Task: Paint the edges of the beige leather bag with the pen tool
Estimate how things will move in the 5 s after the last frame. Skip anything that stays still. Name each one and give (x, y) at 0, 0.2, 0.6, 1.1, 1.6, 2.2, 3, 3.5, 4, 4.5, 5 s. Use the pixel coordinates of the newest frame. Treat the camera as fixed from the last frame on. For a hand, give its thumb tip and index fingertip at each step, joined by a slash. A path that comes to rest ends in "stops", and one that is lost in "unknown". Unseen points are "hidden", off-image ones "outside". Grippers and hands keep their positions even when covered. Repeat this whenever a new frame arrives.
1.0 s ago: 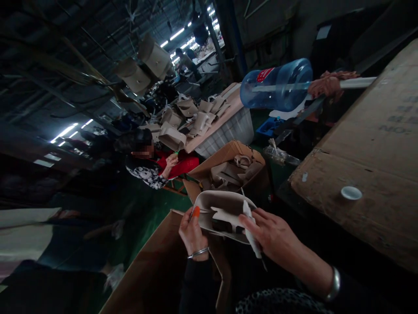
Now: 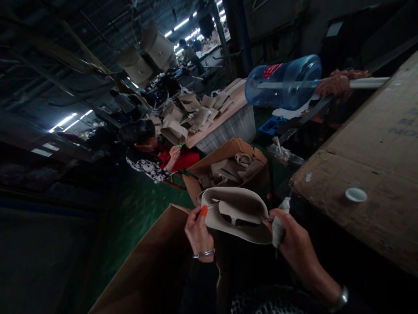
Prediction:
beige leather bag: (235, 215) (234, 215) (233, 218) (239, 259) (244, 256) (245, 255) (247, 262) (249, 236) (298, 244) (309, 248) (309, 256)
white pen tool: (280, 223) (281, 223) (279, 218) (271, 209) (265, 217) (269, 217) (278, 209) (339, 228) outside outside outside
right hand: (270, 225)/(269, 216) (271, 224)/(269, 216) (271, 220)/(265, 214) (257, 216)/(257, 205) (258, 221)/(254, 214) (259, 216)/(258, 211) (264, 209)/(270, 201) (312, 213)/(312, 195) (389, 217)/(399, 211) (378, 218)/(380, 206) (397, 215)/(385, 214)

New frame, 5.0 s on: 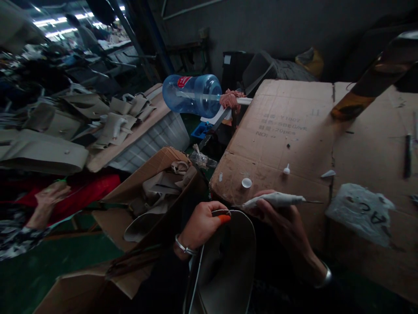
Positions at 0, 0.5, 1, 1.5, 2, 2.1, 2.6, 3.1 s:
beige leather bag: (224, 262) (224, 269) (226, 271) (222, 263) (217, 260) (219, 260) (217, 262) (216, 267)
white pen tool: (276, 201) (263, 199) (256, 199) (287, 196) (275, 205) (275, 205) (280, 200) (261, 199)
left hand: (232, 217)/(231, 217) (231, 222)/(233, 222) (232, 226)/(234, 229) (226, 217)/(225, 218) (223, 207)/(220, 206) (224, 208)/(221, 207) (225, 211)/(223, 209) (225, 217)/(224, 214)
right hand: (259, 201)/(257, 201) (248, 202)/(248, 206) (244, 203)/(248, 213) (265, 195)/(264, 194) (259, 201)/(258, 194) (259, 201)/(258, 193) (262, 200)/(259, 197) (245, 201)/(245, 205)

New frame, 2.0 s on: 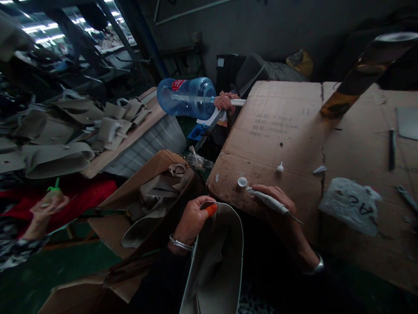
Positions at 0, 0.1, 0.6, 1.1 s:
white pen tool: (270, 201) (270, 202) (273, 196) (255, 197)
left hand: (220, 207)/(217, 206) (220, 207)/(217, 206) (222, 211)/(220, 208) (222, 216)/(221, 214)
right hand: (254, 199)/(253, 192) (254, 199)/(253, 191) (256, 197)/(253, 195) (240, 199)/(240, 203)

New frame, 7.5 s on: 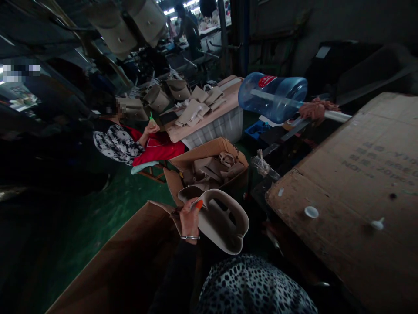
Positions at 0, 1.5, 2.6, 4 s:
beige leather bag: (222, 221) (215, 215) (212, 232) (206, 254)
white pen tool: (272, 235) (244, 230) (238, 199) (230, 209)
right hand: (262, 228)/(260, 222) (246, 235)/(233, 226) (233, 209)/(230, 199) (227, 218)/(222, 211)

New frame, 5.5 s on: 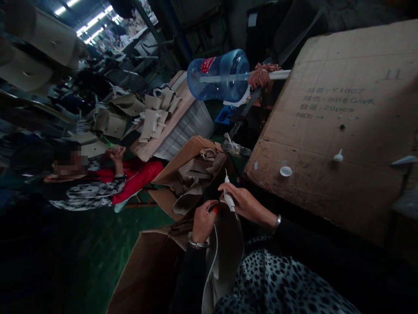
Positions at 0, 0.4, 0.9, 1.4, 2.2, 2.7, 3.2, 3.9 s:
beige leather bag: (224, 253) (199, 246) (234, 250) (249, 242) (259, 234) (260, 235) (259, 238) (261, 241)
white pen tool: (229, 195) (265, 196) (349, 205) (338, 201) (345, 196) (319, 191) (337, 185) (313, 193)
left hand: (218, 207)/(222, 203) (197, 197)/(196, 195) (229, 204)/(229, 205) (249, 209)/(250, 211) (261, 205)/(261, 209) (265, 203)/(262, 205) (263, 205)/(261, 205) (268, 201)/(265, 201)
right hand: (225, 202)/(220, 191) (251, 200)/(243, 183) (312, 196)/(308, 187) (306, 195)/(303, 182) (311, 186)/(312, 180) (297, 186)/(297, 177) (307, 182)/(307, 176) (291, 196)/(286, 196)

